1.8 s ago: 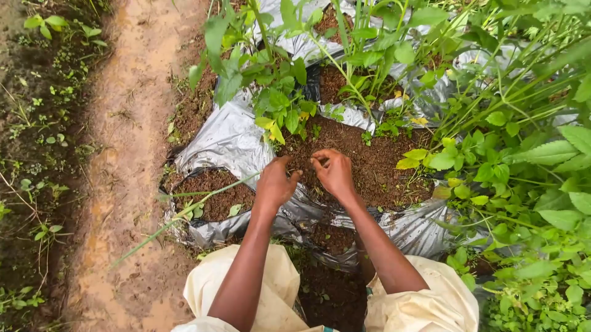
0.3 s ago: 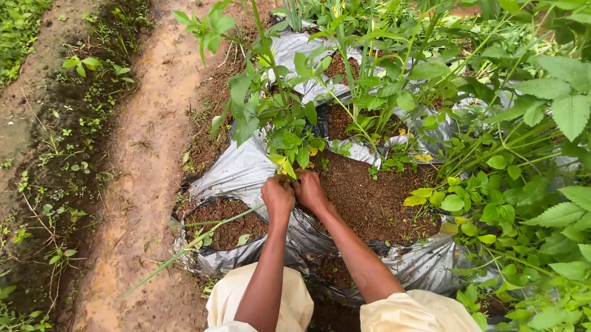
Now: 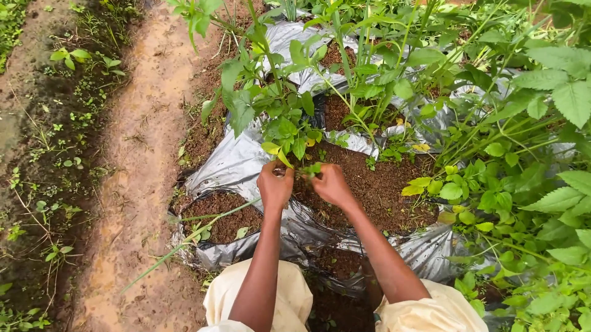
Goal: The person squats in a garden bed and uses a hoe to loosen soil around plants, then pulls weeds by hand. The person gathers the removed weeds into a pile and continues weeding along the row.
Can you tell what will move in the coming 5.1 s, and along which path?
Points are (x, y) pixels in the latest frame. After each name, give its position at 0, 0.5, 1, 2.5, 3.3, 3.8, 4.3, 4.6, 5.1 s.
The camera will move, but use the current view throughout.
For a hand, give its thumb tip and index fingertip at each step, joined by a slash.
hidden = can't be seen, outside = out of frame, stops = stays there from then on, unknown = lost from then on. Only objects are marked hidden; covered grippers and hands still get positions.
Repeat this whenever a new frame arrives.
wooden-handled hand hoe: hidden hidden (366, 265) (435, 218) (434, 203) (445, 197) (345, 179) (346, 178) (350, 173)
tall leafy weed: (270, 101) (270, 101) (270, 101) (362, 167) (341, 208) (316, 239) (331, 241) (319, 221) (325, 231)
small weed tuft: (311, 170) (328, 245) hidden hidden hidden hidden hidden hidden hidden
left hand: (288, 170)/(283, 165) (277, 178)/(274, 170) (300, 190)/(296, 181) (352, 176)/(360, 171) (331, 211)/(344, 196) (326, 231)/(327, 210) (346, 241)/(338, 196) (277, 190)/(291, 173) (316, 165)/(307, 144)
right hand: (310, 180)/(305, 182) (320, 259)/(319, 251) (361, 270)/(377, 269) (418, 227)/(420, 232) (420, 200)/(423, 203) (432, 193)/(433, 202) (339, 182)/(349, 167) (336, 182)/(343, 169) (343, 177)/(347, 175)

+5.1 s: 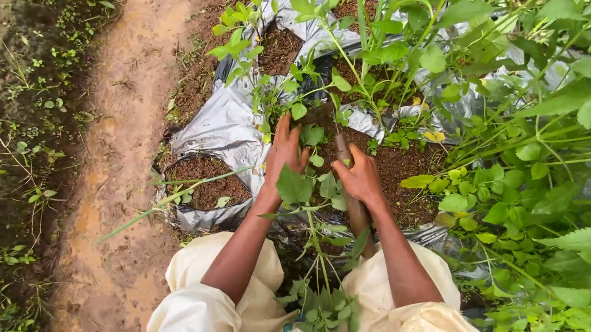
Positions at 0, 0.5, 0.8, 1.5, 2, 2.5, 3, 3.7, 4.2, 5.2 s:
wooden-handled hand hoe: (345, 162) (350, 154) (351, 152) (352, 158) (352, 151) (341, 152) (341, 153) (339, 156) (347, 145) (347, 144)
tall leafy weed: (311, 217) (303, 215) (302, 216) (299, 214) (303, 215) (304, 217) (304, 221) (304, 224) (304, 221) (304, 215)
left hand: (308, 147)/(301, 122) (303, 156)/(304, 141) (299, 168)/(304, 167) (293, 162)/(310, 145) (300, 164)/(313, 150) (302, 168)/(314, 152) (303, 170)/(316, 152) (303, 170)/(315, 151) (303, 169)/(313, 151) (302, 174)/(312, 153)
right hand: (337, 166)/(342, 163) (340, 162)/(346, 159) (340, 159)/(346, 153) (345, 162)/(349, 155) (339, 161)/(342, 154) (334, 162)/(338, 153) (337, 164)/(344, 151) (336, 169)/(341, 157) (337, 160)/(344, 149) (334, 161)/(338, 150)

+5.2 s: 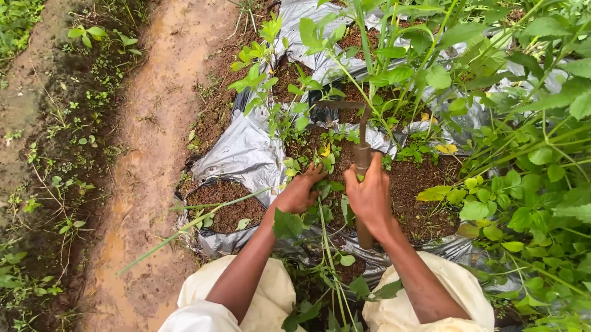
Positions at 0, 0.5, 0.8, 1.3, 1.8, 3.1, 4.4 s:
wooden-handled hand hoe: (362, 162) (357, 172) (351, 174) (358, 157) (355, 164) (367, 160) (368, 165)

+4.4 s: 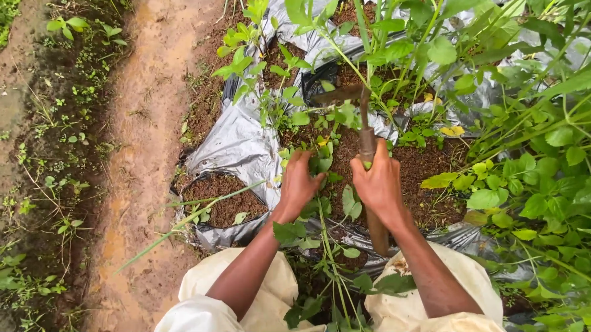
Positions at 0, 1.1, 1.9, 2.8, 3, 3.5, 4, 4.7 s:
wooden-handled hand hoe: (368, 152) (382, 165) stops
tall leafy weed: (325, 235) (311, 229) (295, 270) (289, 295) (290, 306) (289, 321) (272, 315) (284, 314)
left hand: (325, 178)/(316, 156) (305, 173)/(302, 158) (230, 227)/(216, 212) (252, 272)/(248, 287) (253, 287)/(223, 281) (246, 291)/(252, 289) (244, 313)/(249, 303) (255, 273)/(259, 265)
right hand: (359, 166)/(362, 156) (361, 168)/(372, 155) (286, 235)/(286, 233) (268, 255)/(269, 253) (274, 271)/(276, 268) (279, 283)/(271, 274) (275, 302)/(265, 301) (273, 275)/(276, 260)

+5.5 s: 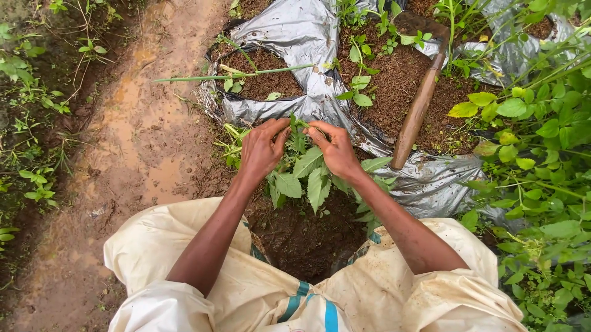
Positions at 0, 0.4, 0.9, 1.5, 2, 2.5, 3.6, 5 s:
tall leafy weed: (307, 171) (310, 183) (307, 188) (298, 160) (289, 163) (289, 159) (302, 160) (306, 159)
left hand: (287, 131)/(290, 126) (283, 135)/(292, 130) (282, 144)/(289, 137) (265, 124)/(268, 120) (237, 134)/(247, 130) (242, 131)/(250, 133) (283, 150)/(299, 145) (308, 167)/(302, 134)
right hand: (311, 129)/(304, 128) (310, 140)/(298, 141) (301, 145)/(288, 148) (307, 148)/(314, 137) (303, 176)/(305, 162) (306, 169)/(307, 154) (328, 160)/(323, 150) (321, 135)/(323, 133)

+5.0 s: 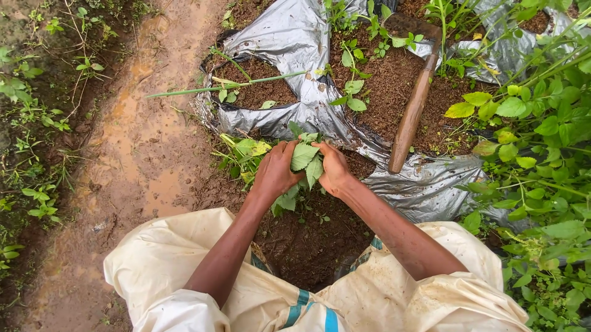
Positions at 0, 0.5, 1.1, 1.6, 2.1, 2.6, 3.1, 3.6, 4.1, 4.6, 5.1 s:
tall leafy weed: (302, 166) (299, 170) (298, 171) (305, 172) (305, 183) (312, 184) stops
thin sprig with oval leaves: (353, 90) (353, 90) (353, 90) (353, 90) (353, 90) (353, 90) (355, 82) (365, 83) (356, 58) stops
left hand: (304, 174)/(297, 141) (288, 174)/(296, 157) (288, 180)/(298, 160) (297, 175)/(300, 150) (297, 187)/(300, 171) (321, 156)/(322, 145) (343, 151)/(339, 143) (345, 95)/(342, 91) (326, 43)/(323, 42) (327, 16)/(323, 28) (324, 32)/(319, 33)
right hand: (315, 142)/(318, 139) (317, 176)/(314, 156) (323, 168)/(317, 167) (323, 183)/(327, 176) (316, 184)/(319, 173) (336, 149)/(334, 137) (350, 102)/(346, 99) (368, 56)/(363, 52) (347, 51)/(344, 47) (337, 39)/(337, 34) (346, 40)/(339, 40)

